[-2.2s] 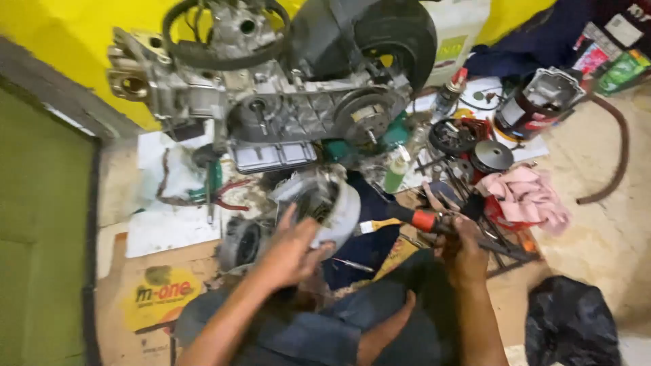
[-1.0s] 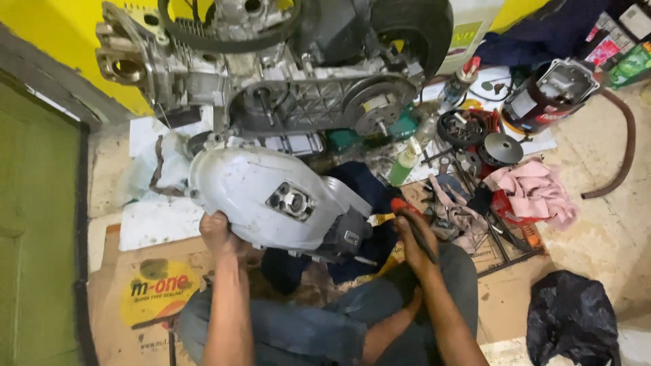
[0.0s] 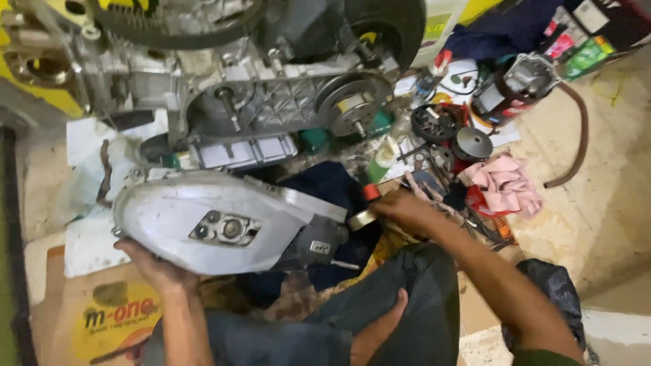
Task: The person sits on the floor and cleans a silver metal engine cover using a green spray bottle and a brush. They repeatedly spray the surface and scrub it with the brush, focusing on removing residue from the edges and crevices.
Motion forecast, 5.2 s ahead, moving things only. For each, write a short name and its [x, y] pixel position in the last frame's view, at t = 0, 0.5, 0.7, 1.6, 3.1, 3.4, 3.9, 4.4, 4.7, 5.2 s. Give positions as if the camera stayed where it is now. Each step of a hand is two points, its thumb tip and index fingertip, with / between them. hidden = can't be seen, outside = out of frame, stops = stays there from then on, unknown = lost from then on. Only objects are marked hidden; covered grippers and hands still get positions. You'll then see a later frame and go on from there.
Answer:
silver metal engine cover: [232, 224] [225, 231] [221, 229] [237, 241] [295, 223] stops
green spray bottle: [382, 160] [382, 160] [382, 160] [382, 160] [382, 160] [382, 160] [382, 160] [382, 160] [382, 160] [396, 159]
orange-handled paintbrush: [361, 219] [371, 216] [376, 211] [401, 187] stops
black tool with red collar: [373, 195] [370, 191] [373, 187] [376, 176] stops
clear plastic bottle: hidden [382, 149] [382, 149] [382, 149] [398, 121] [398, 104] [395, 93] stops
left hand: [116, 248]/[143, 209] [110, 259]/[132, 217] [105, 262]/[132, 219] [120, 250]/[138, 252] [208, 239]/[200, 243] [221, 226]/[191, 232] [232, 219]/[204, 218] [226, 219]/[203, 212] [253, 227]/[229, 214] [278, 264]/[249, 216]
right hand: [382, 213]/[369, 208] [384, 209]/[369, 205] [393, 204]/[378, 199] [333, 218]/[352, 211] [383, 135]/[413, 117] [382, 118]/[411, 104] [380, 107]/[407, 90] [422, 154]/[428, 154] [427, 151]/[428, 168] [403, 151]/[427, 158]

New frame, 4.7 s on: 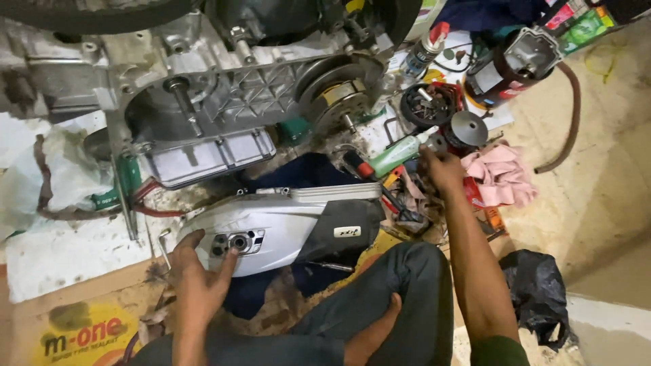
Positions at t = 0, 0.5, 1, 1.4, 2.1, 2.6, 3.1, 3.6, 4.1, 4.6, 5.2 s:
silver metal engine cover: [283, 230] [282, 232] [280, 234] [288, 229] [285, 237] [301, 210] [297, 205] [293, 203] [297, 202] stops
green spray bottle: [401, 153] [396, 157] [413, 196] [391, 227] [401, 235] [400, 207] [392, 202] [347, 280] [311, 303] [307, 305] [299, 299]
left hand: [231, 251]/[201, 234] [262, 287]/[225, 235] [235, 252]/[172, 236] [189, 213]/[173, 232] [168, 250]/[162, 234] [187, 221]/[189, 226] [191, 229]/[199, 236] [185, 229]/[197, 234] [189, 229]/[199, 226] [188, 230]/[199, 232] [190, 228]/[202, 233]
right hand: [423, 146]/[423, 163] [396, 145]/[420, 150] [412, 182]/[431, 176] [379, 201]/[388, 199] [399, 214]/[404, 206] [400, 196]/[411, 182] [381, 188]/[402, 169] [349, 259]/[356, 241] [325, 269]/[329, 232] [323, 254]/[319, 225] [315, 236]/[316, 206]

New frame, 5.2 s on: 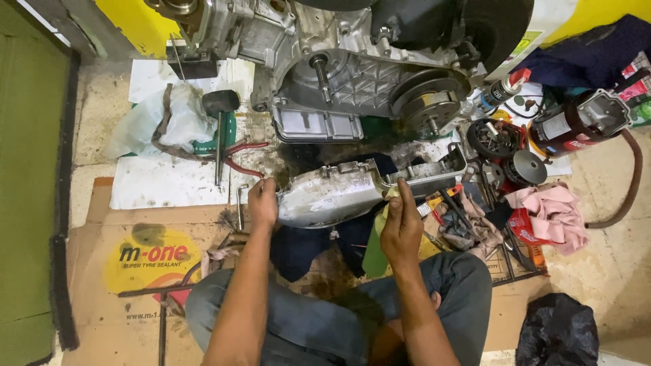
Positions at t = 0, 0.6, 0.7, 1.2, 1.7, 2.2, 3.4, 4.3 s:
green spray bottle: [378, 244] [373, 245] [369, 246] [355, 248] [328, 251] [319, 262] [366, 250] [449, 225]
right hand: [397, 201]/[400, 180] [392, 203]/[388, 184] [379, 205]/[382, 183] [363, 204]/[359, 187] [320, 208]/[320, 186] [308, 220]/[304, 203] [380, 210]/[379, 196] [463, 206]/[477, 194]

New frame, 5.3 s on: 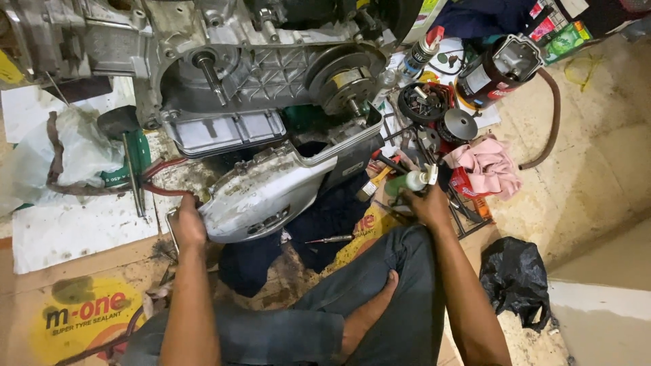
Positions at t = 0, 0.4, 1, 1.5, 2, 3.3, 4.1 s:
silver metal engine cover: [287, 183] [288, 182] [290, 181] [292, 182] [302, 182] [305, 183] [299, 185]
orange-handled paintbrush: [378, 178] [378, 179] [362, 191] [342, 167] [323, 211] [304, 206] [294, 171]
left hand: [198, 197]/[201, 201] [196, 199]/[202, 203] [190, 198]/[193, 202] [195, 201]/[202, 202] [205, 204]/[204, 204] [203, 205]/[213, 209] [205, 203]/[214, 213]
right hand: [400, 195]/[415, 184] [367, 197]/[375, 188] [348, 216]/[350, 216] [313, 181]/[319, 175] [298, 210]/[298, 195] [282, 210]/[275, 197] [270, 190]/[271, 178]

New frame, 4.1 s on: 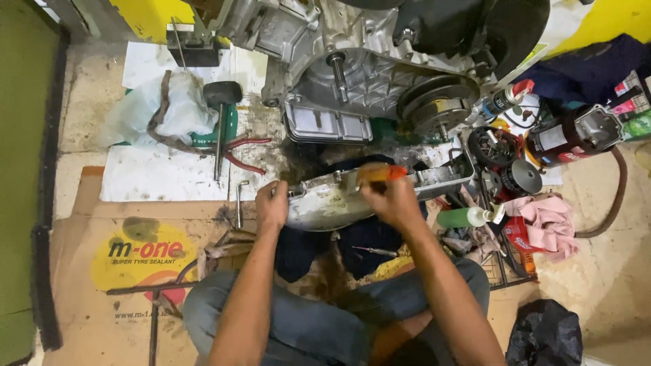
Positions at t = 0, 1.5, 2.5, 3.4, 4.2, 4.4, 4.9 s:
orange-handled paintbrush: [374, 176] [376, 192] [386, 180] [378, 179] [389, 198] [369, 206] [404, 195]
left hand: [283, 183]/[288, 195] [286, 184]/[287, 185] [287, 182]/[280, 182] [283, 185]/[289, 190] [284, 189]/[288, 195] [283, 188]/[288, 196] [282, 187]/[282, 188]
right hand: [358, 187]/[361, 176] [358, 204]/[360, 201] [370, 180]/[372, 176] [364, 181]/[373, 189] [380, 190]/[385, 190] [356, 200]/[359, 197] [389, 187]/[391, 186]

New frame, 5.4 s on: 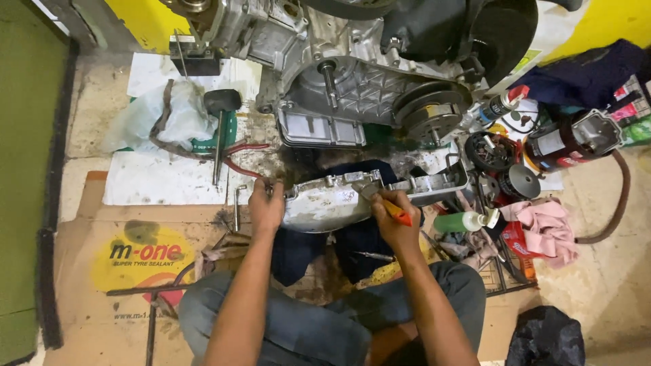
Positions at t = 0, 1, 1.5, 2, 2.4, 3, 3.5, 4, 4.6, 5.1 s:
orange-handled paintbrush: [390, 207] [331, 224] [344, 223] [345, 205] [340, 227] [326, 236] [334, 236] [341, 209] [333, 185] [329, 217]
left hand: [277, 183]/[273, 182] [280, 176]/[290, 189] [278, 179]/[290, 191] [284, 180]/[290, 192] [282, 179]/[291, 185] [280, 179]/[288, 185] [282, 176]/[279, 178] [285, 184]/[293, 193] [283, 181]/[290, 195] [282, 181]/[289, 182]
right hand: [375, 200]/[380, 194] [316, 222]/[320, 212] [332, 220]/[333, 212] [326, 201]/[329, 195] [316, 227]/[322, 216] [303, 235]/[311, 224] [324, 227]/[330, 228] [320, 213]/[331, 204] [314, 193]/[317, 191] [315, 216]/[312, 209]

